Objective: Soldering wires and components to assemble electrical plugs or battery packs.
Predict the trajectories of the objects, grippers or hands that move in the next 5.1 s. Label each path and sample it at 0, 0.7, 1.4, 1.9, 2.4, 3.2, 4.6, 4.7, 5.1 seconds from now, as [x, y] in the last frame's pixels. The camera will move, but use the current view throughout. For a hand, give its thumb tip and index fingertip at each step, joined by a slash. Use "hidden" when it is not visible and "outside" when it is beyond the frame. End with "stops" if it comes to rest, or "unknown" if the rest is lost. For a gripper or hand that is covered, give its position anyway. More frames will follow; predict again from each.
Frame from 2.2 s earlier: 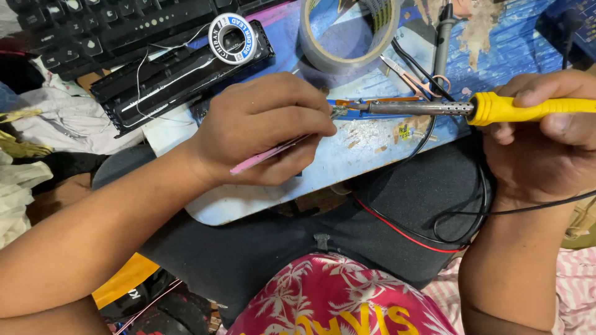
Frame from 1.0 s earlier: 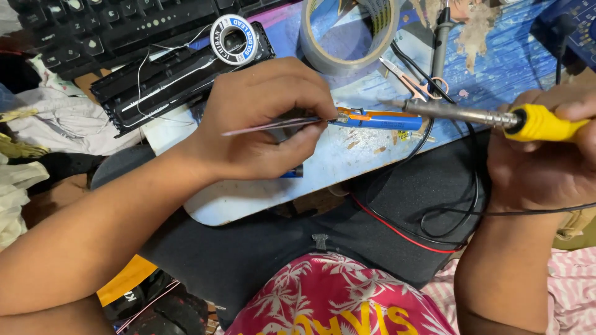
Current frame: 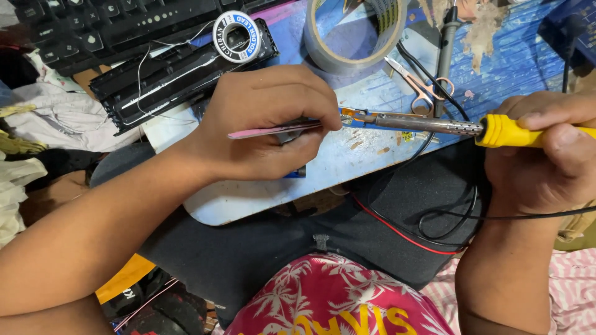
right hand: [555, 134]/[523, 126] [550, 118]/[522, 116] stops

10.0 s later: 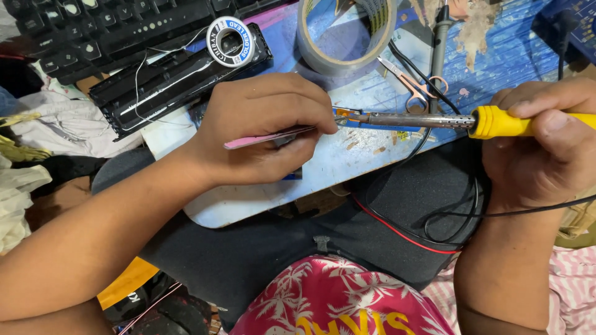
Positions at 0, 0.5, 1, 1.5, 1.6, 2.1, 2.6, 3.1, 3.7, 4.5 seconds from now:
yellow-handled soldering iron: [481, 123] [481, 123] [481, 122] [481, 122] [481, 121] [481, 121] [480, 123] [483, 124] [487, 124] [477, 149]
pink tweezers: [279, 135] [283, 131] [291, 134] [302, 146] [303, 145] [296, 124] [298, 110] [307, 103] [310, 98] [310, 96]
left hand: [315, 124]/[333, 129] [317, 122]/[333, 125] [323, 120]/[342, 118] [333, 121]/[355, 120] [334, 117]/[355, 115] [321, 120]/[348, 97] [323, 118]/[342, 73] [331, 114]/[342, 52] [327, 107]/[334, 42] [330, 109]/[337, 40]
right hand: [546, 120]/[519, 114] [545, 121]/[519, 115] [545, 121]/[520, 115] [545, 122]/[520, 113] [542, 121]/[517, 115] [544, 117]/[517, 113] [544, 120]/[518, 114] [547, 124]/[520, 116] [553, 123]/[525, 118] [536, 155]/[515, 142]

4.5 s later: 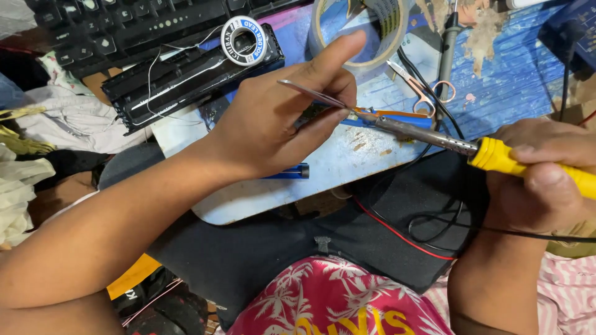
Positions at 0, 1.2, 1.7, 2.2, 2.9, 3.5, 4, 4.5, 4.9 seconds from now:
yellow-handled soldering iron: [482, 154] [487, 161] [488, 159] [486, 158] [486, 158] [491, 160] [491, 163] [491, 163] [482, 164]
pink tweezers: [323, 97] [325, 101] [317, 81] [316, 68] [316, 71] [317, 79] [319, 87] stops
left hand: [341, 110]/[353, 43] [341, 109]/[354, 43] [342, 105]/[345, 15] [341, 97]/[346, 92] [341, 94]/[344, 9] [343, 102]/[354, 20] [346, 106]/[363, 42] [344, 106]/[362, 42] [344, 104]/[363, 49]
right hand: [541, 161]/[521, 148] [544, 180]/[524, 166] [544, 179]/[527, 166] [545, 178]/[527, 167] [544, 177]/[524, 166] [554, 180]/[531, 168] [553, 182]/[529, 170] [555, 185]/[529, 172] [541, 184]/[517, 170]

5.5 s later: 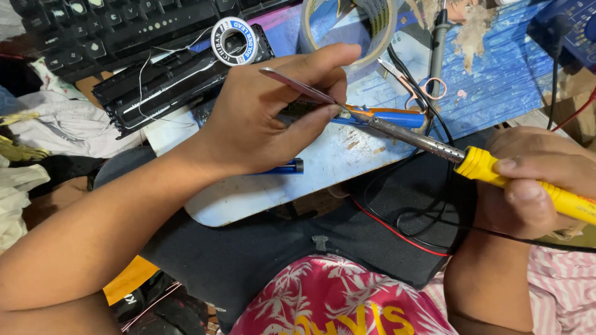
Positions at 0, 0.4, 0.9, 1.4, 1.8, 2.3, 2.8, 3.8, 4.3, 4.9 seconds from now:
yellow-handled soldering iron: [470, 162] [467, 166] [468, 166] [468, 166] [470, 163] [469, 164] [469, 164] [475, 162] [475, 162] [489, 159]
left hand: [336, 103]/[350, 50] [336, 102]/[350, 48] [336, 103]/[351, 49] [337, 103]/[351, 49] [336, 103]/[351, 49] [337, 105]/[353, 48] [339, 107]/[353, 48] [337, 104]/[355, 48] [335, 101]/[354, 47] [342, 105]/[354, 67]
right hand: [524, 178]/[502, 170] [516, 188]/[498, 175] [518, 186]/[501, 175] [512, 185]/[500, 172] [523, 181]/[503, 169] [518, 181]/[502, 170] [518, 182]/[502, 169] [529, 181]/[510, 167] [526, 180]/[509, 166] [547, 179]/[531, 170]

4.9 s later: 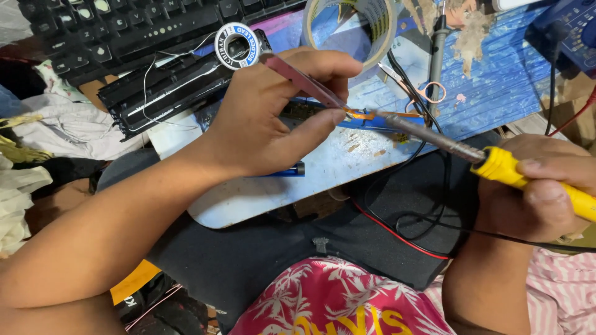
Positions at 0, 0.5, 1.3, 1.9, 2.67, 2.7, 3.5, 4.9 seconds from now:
yellow-handled soldering iron: [488, 162] [455, 89] [457, 106] [460, 102] [444, 103] [443, 102] [443, 94] [456, 194]
pink tweezers: [307, 85] [299, 70] [301, 158] [318, 165] stops
blue battery pack with circuit board: [349, 120] [349, 120] [341, 127] [333, 118] [341, 126] [341, 126] [342, 124] [336, 129]
left hand: [343, 109]/[355, 71] [337, 97]/[344, 61] [300, 157]/[325, 127] [327, 163]/[288, 153] [331, 108]/[322, 108] [332, 108]/[322, 107] [318, 96]/[315, 106] [322, 101]/[314, 112]
right hand: [546, 182]/[529, 173] [392, 149]/[431, 136] [398, 149]/[441, 160] [405, 149]/[446, 154] [392, 145]/[429, 151] [391, 144]/[427, 150] [395, 135]/[427, 139] [502, 234]/[474, 198]

